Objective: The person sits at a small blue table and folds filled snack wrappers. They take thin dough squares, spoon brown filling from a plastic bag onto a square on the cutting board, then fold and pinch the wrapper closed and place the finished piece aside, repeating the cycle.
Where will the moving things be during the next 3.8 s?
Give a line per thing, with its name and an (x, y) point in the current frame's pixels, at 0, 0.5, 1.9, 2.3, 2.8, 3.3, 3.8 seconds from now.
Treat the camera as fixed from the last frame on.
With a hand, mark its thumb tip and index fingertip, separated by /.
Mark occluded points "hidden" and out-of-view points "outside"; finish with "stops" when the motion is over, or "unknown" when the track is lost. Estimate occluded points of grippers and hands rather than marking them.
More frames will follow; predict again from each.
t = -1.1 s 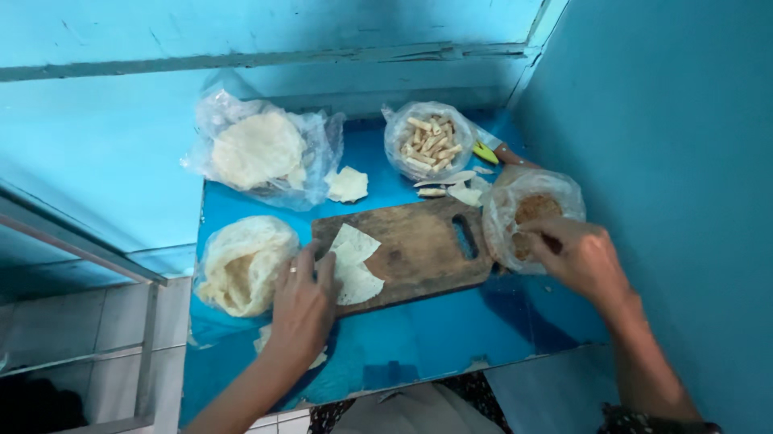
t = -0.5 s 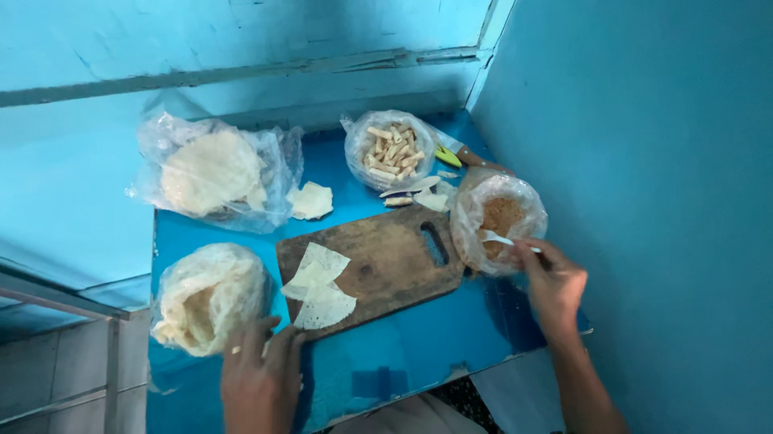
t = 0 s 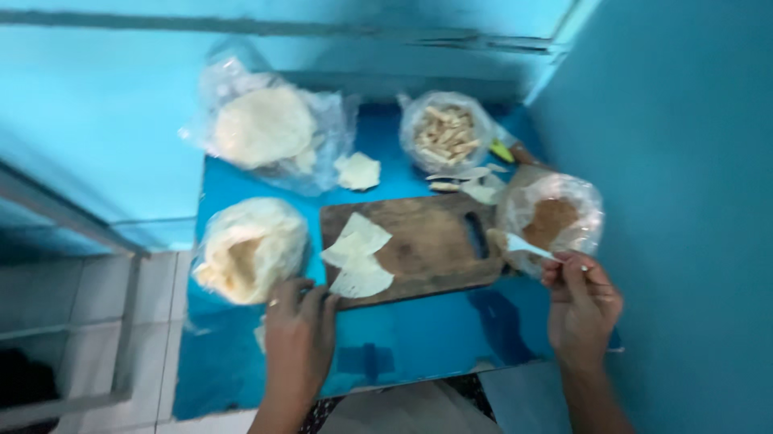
white plastic spoon: (524, 246) (382, 270) (554, 244) stops
thin dough wrapper piece: (361, 280) (361, 280) (361, 280) (370, 271) (372, 272) (375, 272) (368, 258)
left hand: (332, 300)/(324, 292) (333, 297)/(324, 283) (339, 289)/(341, 272) (346, 295)/(344, 276) (352, 298)/(355, 267) (361, 299)/(367, 262) (360, 285)/(355, 248)
right hand: (574, 263)/(563, 256) (424, 264)/(409, 262) (576, 254)/(619, 215) (398, 272)/(399, 259) (393, 270)/(390, 259) (387, 280)/(382, 262) (377, 267)/(384, 246)

